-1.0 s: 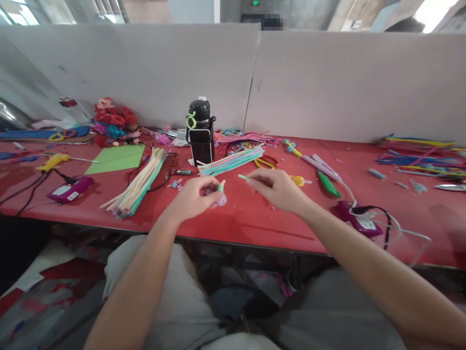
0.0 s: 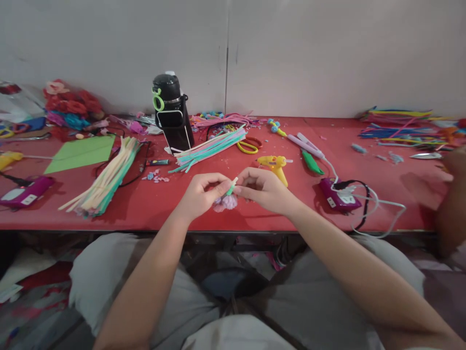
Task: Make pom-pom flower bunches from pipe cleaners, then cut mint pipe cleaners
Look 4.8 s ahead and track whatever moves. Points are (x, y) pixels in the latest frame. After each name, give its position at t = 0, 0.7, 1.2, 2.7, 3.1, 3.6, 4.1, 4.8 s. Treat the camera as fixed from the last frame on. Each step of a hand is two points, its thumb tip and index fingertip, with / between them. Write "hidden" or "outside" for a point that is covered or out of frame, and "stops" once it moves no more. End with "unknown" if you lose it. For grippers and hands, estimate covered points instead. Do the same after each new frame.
pink and lilac pom-pom flower bunch: (227, 200) (231, 217) (226, 202) (224, 205) (221, 214) (228, 224) (223, 207) (223, 206)
mint green pipe cleaner: (234, 189) (256, 195) (275, 201) (237, 191) (237, 203) (291, 185) (284, 193) (269, 188)
left hand: (236, 184)/(233, 195) (236, 207)/(228, 204) (236, 187)/(225, 188) (234, 195)/(231, 200) (236, 203)/(231, 212) (244, 225)/(236, 228) (237, 196)/(231, 202) (231, 192)/(228, 195)
right hand: (232, 192)/(237, 188) (234, 209)/(231, 201) (230, 192)/(233, 191) (238, 197)/(237, 194) (239, 208)/(240, 204) (251, 212)/(249, 217) (242, 197)/(230, 200) (244, 190)/(234, 197)

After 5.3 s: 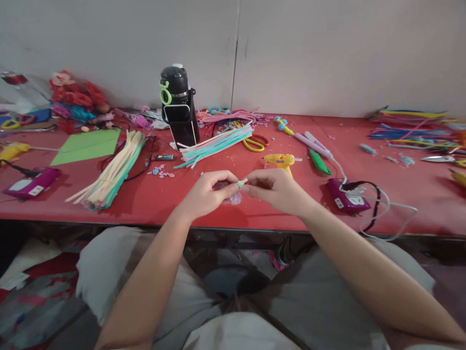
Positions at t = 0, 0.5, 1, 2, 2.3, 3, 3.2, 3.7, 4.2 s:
pink and lilac pom-pom flower bunch: (232, 194) (236, 216) (238, 203) (231, 197) (230, 196) (231, 205) (233, 203) (222, 187) (213, 184)
mint green pipe cleaner: (243, 183) (284, 189) (296, 195) (265, 199) (290, 214) (289, 189) (266, 192) (273, 180) (288, 174)
left hand: (243, 187)/(240, 190) (246, 211)/(245, 212) (241, 195)/(242, 200) (243, 180)/(241, 186) (239, 184)/(240, 185) (248, 207)/(245, 211) (241, 205)/(241, 211) (235, 182)/(236, 187) (229, 181)/(227, 185)
right hand: (239, 189)/(242, 192) (254, 202)/(252, 207) (250, 195)/(246, 202) (242, 184)/(243, 187) (239, 184)/(241, 182) (256, 196)/(250, 202) (253, 198)/(248, 204) (248, 180)/(243, 184) (261, 170)/(262, 175)

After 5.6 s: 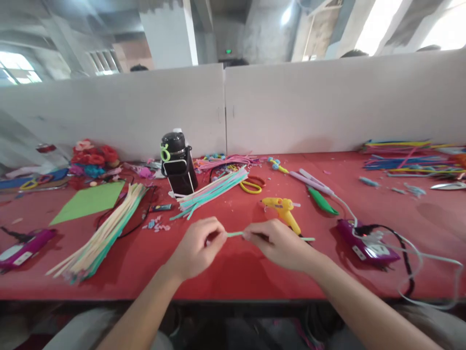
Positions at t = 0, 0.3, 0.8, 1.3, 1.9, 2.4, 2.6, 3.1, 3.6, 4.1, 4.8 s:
pink and lilac pom-pom flower bunch: (209, 241) (214, 242) (223, 246) hidden hidden hidden hidden (212, 229) (220, 239) (221, 239) (229, 214)
mint green pipe cleaner: (268, 236) (265, 236) (266, 235) (263, 235) (262, 232) (255, 228) (258, 228) (296, 249) (267, 241) (299, 253) (275, 269)
left hand: (227, 232)/(221, 246) (235, 242)/(232, 250) (236, 227)/(236, 236) (234, 224)/(238, 227) (238, 225)/(236, 227) (232, 235)/(228, 243) (230, 232)/(225, 243) (231, 239)/(233, 249) (229, 229)/(223, 237) (218, 240)/(233, 227) (237, 226)/(237, 222)
right hand: (247, 235)/(253, 248) (252, 238)/(263, 250) (248, 233)/(260, 250) (250, 235)/(255, 250) (251, 231)/(253, 245) (253, 227)/(259, 240) (255, 231)/(262, 244) (246, 245)/(234, 240) (243, 237)/(242, 243) (239, 244)/(238, 248) (236, 227)/(249, 240)

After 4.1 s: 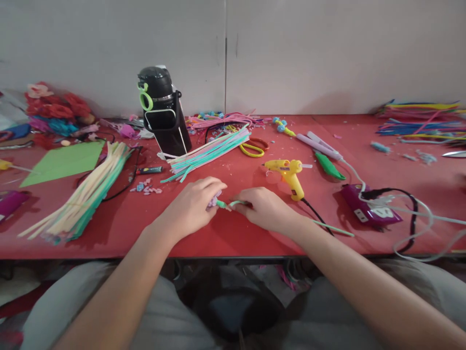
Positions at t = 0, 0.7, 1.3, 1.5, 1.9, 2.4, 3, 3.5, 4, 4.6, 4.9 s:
pink and lilac pom-pom flower bunch: (215, 202) (224, 173) (222, 170) (226, 173) (229, 175) (231, 174) (234, 176) (222, 166) (233, 196) (233, 216) (231, 219)
mint green pipe cleaner: (299, 216) (276, 231) (289, 224) (290, 224) (290, 224) (269, 223) (265, 232) (280, 229) (276, 235) (275, 228) (277, 231)
left hand: (212, 203)/(228, 190) (234, 187)/(234, 183) (235, 186)/(229, 181) (238, 189)/(233, 183) (242, 200)/(238, 187) (241, 199)/(236, 190) (242, 205)/(237, 199) (237, 185)/(235, 188) (228, 184)/(212, 208) (243, 198)/(241, 205) (242, 199)/(237, 209)
right hand: (235, 207)/(233, 212) (233, 188)/(248, 202) (240, 194)/(242, 196) (240, 194)/(244, 200) (242, 193)/(245, 200) (240, 197)/(245, 193) (242, 206)/(253, 200) (245, 193)/(235, 186) (248, 182)/(251, 196) (240, 189)/(248, 206) (237, 198)/(242, 205)

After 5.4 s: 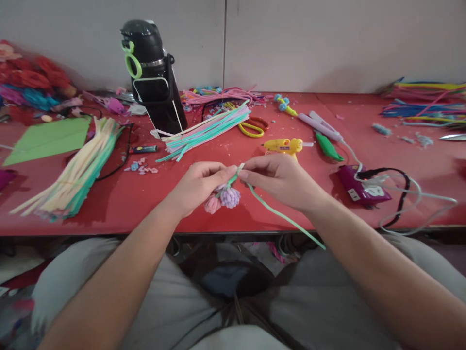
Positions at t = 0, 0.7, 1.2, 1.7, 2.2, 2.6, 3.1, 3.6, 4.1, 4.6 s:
mint green pipe cleaner: (279, 213) (277, 213) (260, 218) (277, 205) (241, 178) (238, 178) (238, 176) (239, 170) (236, 172) (310, 171)
left hand: (240, 170)/(231, 187) (243, 171)/(238, 187) (243, 173)/(238, 187) (243, 170)/(240, 184) (242, 173)/(237, 188) (244, 173)/(238, 188) (239, 168)/(238, 180) (239, 170)/(236, 174) (239, 172)/(237, 177) (230, 191)/(232, 198)
right hand: (237, 173)/(240, 184) (235, 177)/(237, 185) (237, 176)/(238, 183) (236, 174)/(241, 179) (237, 176)/(239, 181) (237, 178)/(241, 182) (236, 174)/(238, 178) (237, 172)/(239, 178) (234, 174)/(238, 180) (248, 189)/(242, 196)

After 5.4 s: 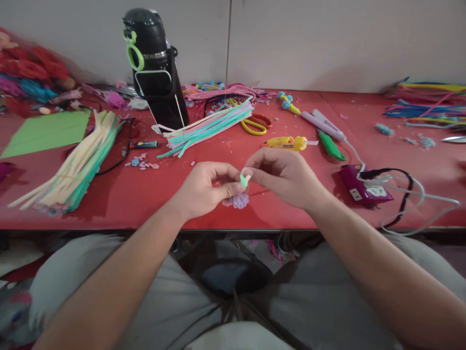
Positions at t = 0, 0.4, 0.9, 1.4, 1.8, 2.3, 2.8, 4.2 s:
pink and lilac pom-pom flower bunch: (238, 196) (221, 180) (222, 186) (234, 194) (224, 177) (224, 181) (234, 192) (227, 182)
mint green pipe cleaner: (245, 181) (282, 183) (282, 180) (280, 203) (281, 203) (241, 184) (253, 191) (243, 176)
left hand: (256, 186)/(245, 190) (236, 173)/(234, 175) (235, 192)/(237, 193) (254, 199)/(241, 174) (245, 173)/(230, 157) (226, 182)/(235, 168) (250, 195)/(244, 159) (236, 181)/(243, 165)
right hand: (241, 174)/(246, 177) (245, 180)/(239, 187) (242, 187)/(242, 192) (246, 183)/(251, 186) (239, 174)/(243, 185) (246, 190)/(245, 199) (241, 182)/(248, 181) (243, 177)/(242, 181)

